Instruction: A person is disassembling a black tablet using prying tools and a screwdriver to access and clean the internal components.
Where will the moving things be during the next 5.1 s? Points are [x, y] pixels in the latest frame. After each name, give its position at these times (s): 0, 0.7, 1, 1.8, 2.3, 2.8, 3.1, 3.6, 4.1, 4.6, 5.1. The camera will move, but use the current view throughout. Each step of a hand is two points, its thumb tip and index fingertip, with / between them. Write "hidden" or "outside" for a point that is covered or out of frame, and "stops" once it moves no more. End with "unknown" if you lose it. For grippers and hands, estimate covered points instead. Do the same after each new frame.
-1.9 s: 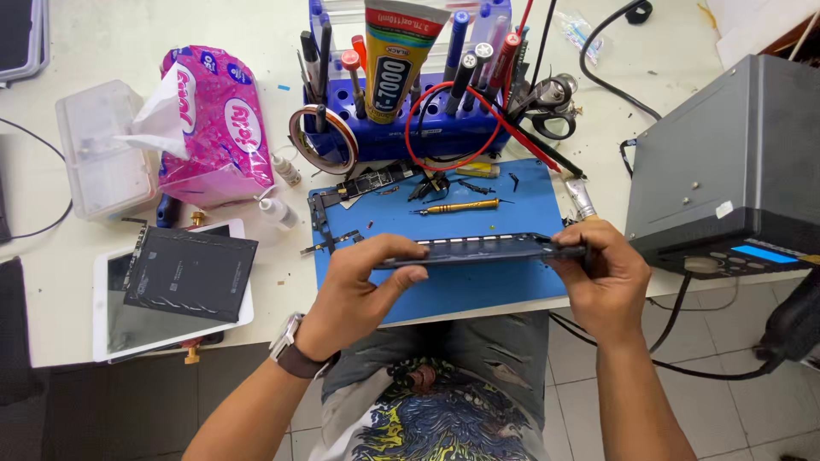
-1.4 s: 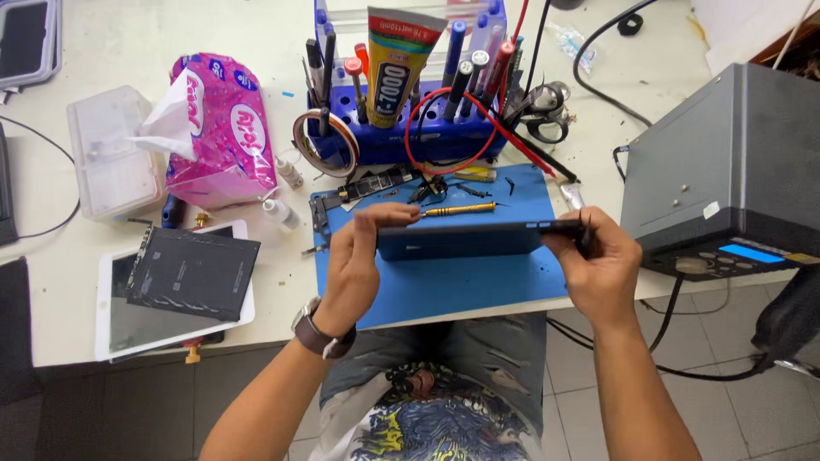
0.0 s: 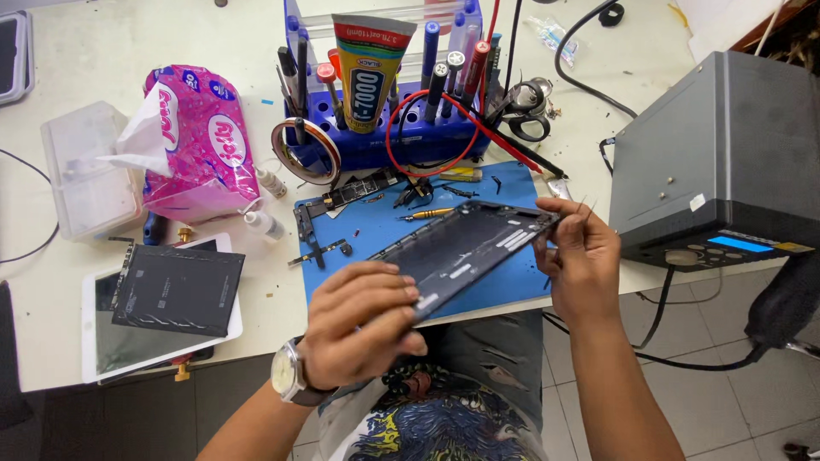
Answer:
black tablet back housing: [459, 254] [484, 350] [484, 337] [486, 322] [488, 322] [487, 318] [488, 319] [480, 315] stops
blue metal tweezers: [580, 224] [517, 238] [521, 226] [525, 232] [518, 227] [520, 226] [519, 229] [574, 226] [580, 248] [618, 257] [571, 248]
left hand: [429, 350]/[414, 315] [455, 254]/[461, 224] [463, 241]/[459, 241] [463, 239]/[469, 237] [463, 238]/[468, 237] [462, 236]/[471, 233] [462, 238]/[471, 235] [455, 236]/[462, 235] [455, 231]/[462, 228] [454, 225]/[463, 225] [457, 234]/[465, 231]
right hand: [567, 217]/[540, 206] [486, 232]/[478, 233] [495, 218]/[482, 214] [496, 230]/[483, 229] [493, 233]/[483, 234] [493, 233]/[482, 233] [495, 231]/[483, 231] [610, 196]/[554, 191] [626, 235]/[562, 219] [672, 245]/[629, 191] [585, 226]/[598, 226]

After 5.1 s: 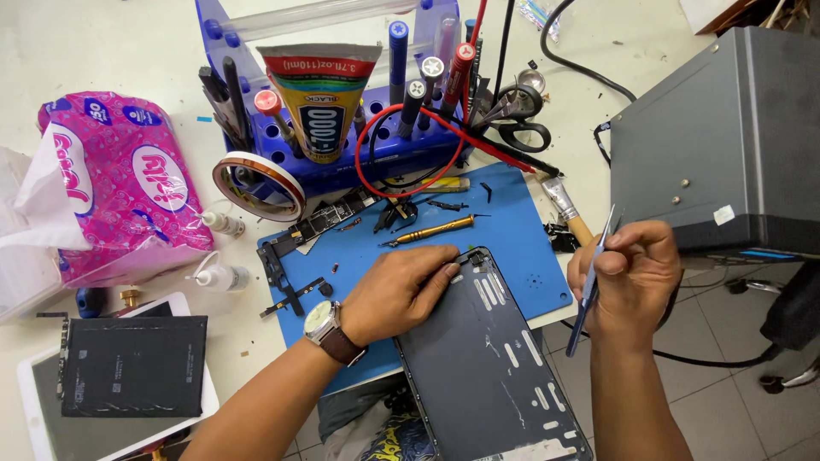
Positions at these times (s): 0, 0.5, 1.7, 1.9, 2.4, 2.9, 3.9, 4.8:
black tablet back housing: [487, 366] [483, 350] [485, 350] [485, 349] [485, 354] [483, 363] [470, 362] [440, 365]
blue metal tweezers: [591, 282] [645, 260] [561, 275] [562, 272] [565, 268] [568, 256] [579, 245] [592, 228]
left hand: [455, 270]/[463, 261] [450, 264]/[467, 250] [449, 264]/[466, 252] [450, 266]/[465, 254] [450, 266]/[465, 255] [449, 266]/[468, 256] [447, 253]/[473, 254] [441, 247]/[462, 259]
right hand: [609, 262]/[617, 251] [597, 255]/[591, 233] [505, 262]/[517, 255] [504, 261]/[516, 256] [509, 260]/[520, 253] [514, 257]/[523, 251] [518, 241]/[527, 237] [551, 226]/[547, 213]

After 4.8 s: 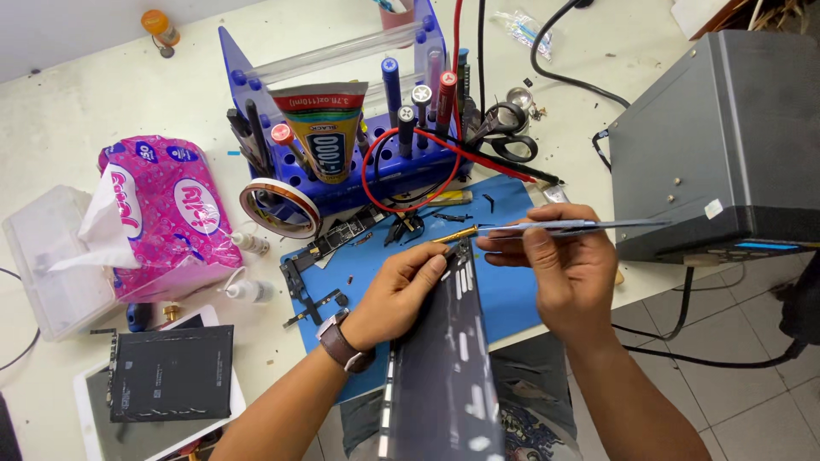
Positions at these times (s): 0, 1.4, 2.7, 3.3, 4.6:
black tablet back housing: [442, 365] [474, 333] [480, 341] [487, 345] [487, 346]
blue metal tweezers: [571, 227] [522, 272] [536, 278] [542, 288] [547, 294]
left hand: [439, 254]/[459, 264] [438, 263]/[439, 252] [444, 268]/[447, 261] [447, 268]/[450, 264] [450, 270]/[453, 265]
right hand: [533, 227]/[531, 216] [485, 256]/[488, 256] [496, 266]/[498, 266] [496, 276]/[496, 271] [500, 277]/[502, 274]

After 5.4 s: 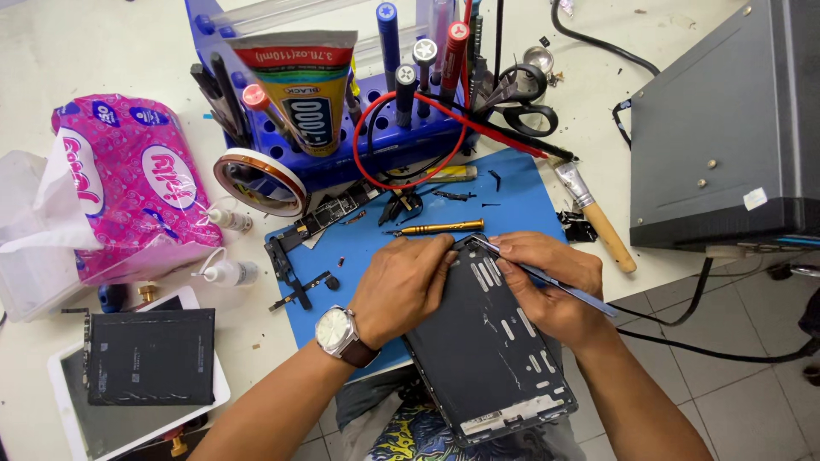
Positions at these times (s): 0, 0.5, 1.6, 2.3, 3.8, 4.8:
black tablet back housing: [482, 339] [477, 340] [474, 341] [490, 286] [477, 308] [466, 339]
blue metal tweezers: [545, 277] [552, 276] [540, 272] [597, 252] [638, 268] [533, 286]
left hand: [451, 255]/[454, 250] [449, 257]/[455, 253] [449, 256]/[452, 254] [402, 227]/[409, 218] [381, 274]/[391, 249] [412, 275]/[415, 255]
right hand: [496, 259]/[499, 256] [508, 258]/[510, 260] [496, 259]/[500, 257] [641, 237]/[568, 199] [631, 240]/[574, 219] [482, 278]/[486, 270]

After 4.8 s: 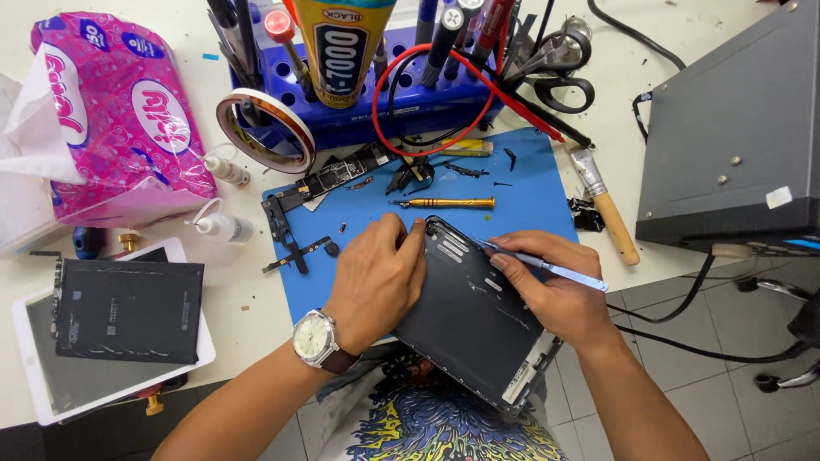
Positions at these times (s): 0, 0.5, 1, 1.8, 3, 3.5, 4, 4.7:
blue metal tweezers: [545, 266] [535, 294] [535, 300] [527, 296] [510, 290] [508, 289] [492, 274] [494, 258]
left hand: [417, 246]/[422, 226] [419, 249]/[422, 223] [418, 248]/[422, 223] [418, 245]/[422, 223] [418, 246]/[405, 250] stops
right hand: [492, 254]/[498, 246] [487, 271]/[497, 267] [490, 275]/[502, 274] [489, 274]/[490, 276] [474, 266]/[477, 271] [469, 261]/[474, 267] [452, 248]/[459, 253] [451, 245]/[458, 250]

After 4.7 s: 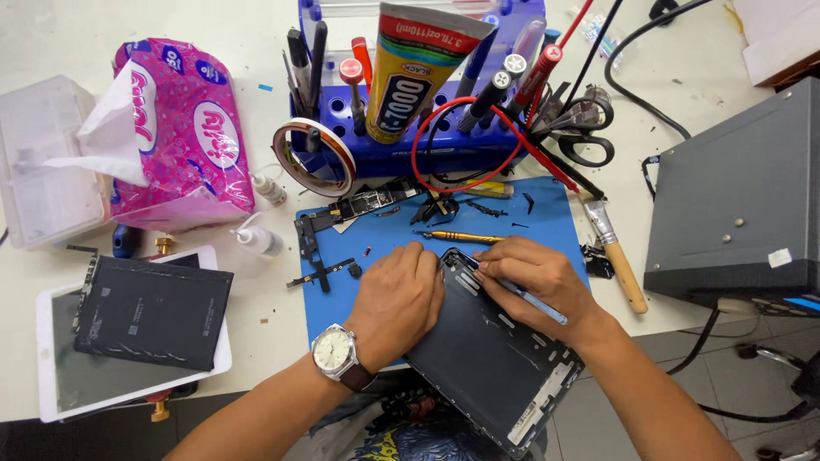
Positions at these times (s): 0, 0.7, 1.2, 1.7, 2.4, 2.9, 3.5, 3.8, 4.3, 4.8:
blue metal tweezers: [515, 289] [527, 300] [515, 279] [507, 287] [497, 301] [496, 305] stops
right hand: [475, 274]/[481, 279] [488, 280]/[493, 287] [479, 270]/[481, 271] [465, 277]/[469, 278] [459, 281]/[464, 286] stops

